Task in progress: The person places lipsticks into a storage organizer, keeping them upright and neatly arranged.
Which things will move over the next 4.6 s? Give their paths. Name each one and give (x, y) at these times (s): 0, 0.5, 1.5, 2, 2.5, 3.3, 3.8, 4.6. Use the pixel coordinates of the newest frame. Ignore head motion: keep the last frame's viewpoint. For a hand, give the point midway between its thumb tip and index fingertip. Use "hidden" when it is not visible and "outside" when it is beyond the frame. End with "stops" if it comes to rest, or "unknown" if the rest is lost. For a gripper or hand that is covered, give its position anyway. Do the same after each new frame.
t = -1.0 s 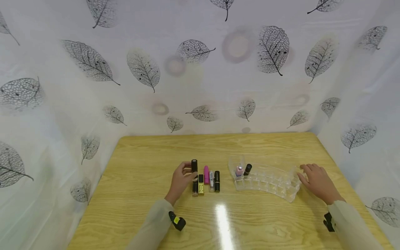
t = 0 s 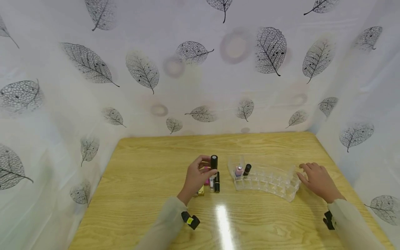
black lipstick with copper-pink end: (214, 165) (214, 167) (218, 167) (219, 168) (215, 170) (220, 176) stops
left hand: (215, 166) (215, 167) (219, 168) (221, 168) (219, 170) (221, 178) (221, 176) (224, 174)
right hand: (298, 172) (294, 165) (231, 177) (221, 177) (223, 177) (227, 173) (226, 172) (232, 171)

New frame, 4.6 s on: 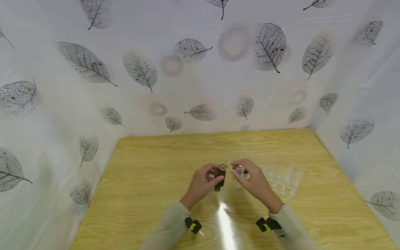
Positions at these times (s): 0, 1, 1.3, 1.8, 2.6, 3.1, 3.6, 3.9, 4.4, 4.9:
black lipstick with copper-pink end: (221, 174) (225, 173) (225, 174) (226, 175) (236, 173) (249, 165) (257, 161) (258, 160) (258, 162) (256, 165)
left hand: (223, 173) (227, 172) (227, 172) (227, 173) (237, 170) (251, 163) (258, 160) (260, 159) (259, 161) (257, 164)
right hand: (232, 170) (299, 168) (299, 170) (297, 170) (302, 170) stops

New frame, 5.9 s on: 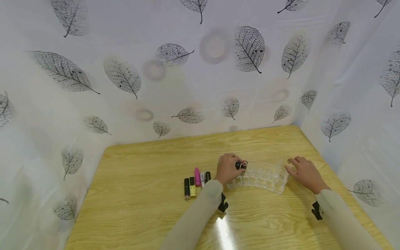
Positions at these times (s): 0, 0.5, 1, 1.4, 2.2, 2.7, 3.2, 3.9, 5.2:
black lipstick with clear end: (187, 189) (187, 189) (187, 189) (187, 189) (187, 189) (187, 189) (186, 189) (182, 189) (179, 184)
left hand: (244, 167) (244, 167) (246, 163) (241, 160) (191, 168) (184, 179) (186, 183) (183, 183) (179, 186)

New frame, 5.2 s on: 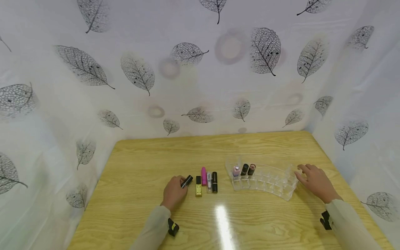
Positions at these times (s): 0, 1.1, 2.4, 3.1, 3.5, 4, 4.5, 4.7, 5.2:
black lipstick with clear end: (186, 182) (205, 176) (216, 178) (218, 171) (220, 168) (219, 169) (218, 169) (219, 171) (220, 172)
left hand: (186, 184) (207, 177) (219, 179) (218, 168) (221, 166) (219, 163) (220, 164) (221, 165) (222, 167)
right hand: (297, 172) (297, 172) (223, 176) (223, 177) (224, 174) (223, 178) (235, 174) (250, 170) (294, 161)

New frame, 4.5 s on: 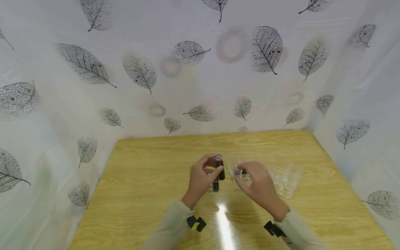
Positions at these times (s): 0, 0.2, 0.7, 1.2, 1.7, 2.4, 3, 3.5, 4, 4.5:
black lipstick with clear end: (220, 167) (221, 169) (221, 170) (230, 168) (246, 158) (261, 159) (264, 161) (263, 164) (262, 167) (261, 168)
left hand: (222, 162) (222, 164) (224, 165) (232, 163) (248, 154) (264, 156) (268, 160) (267, 165) (265, 168) (263, 170)
right hand: (237, 172) (252, 168) (295, 160) (302, 167) (298, 170) stops

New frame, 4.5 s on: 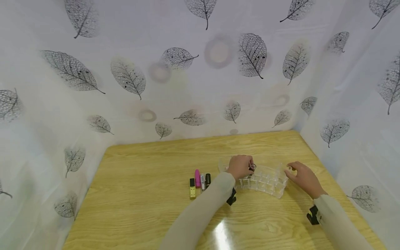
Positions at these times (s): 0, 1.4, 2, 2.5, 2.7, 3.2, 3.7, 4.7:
left hand: (253, 171) (224, 168) (194, 176) (193, 183) (194, 183) (193, 185) (190, 184) (188, 178)

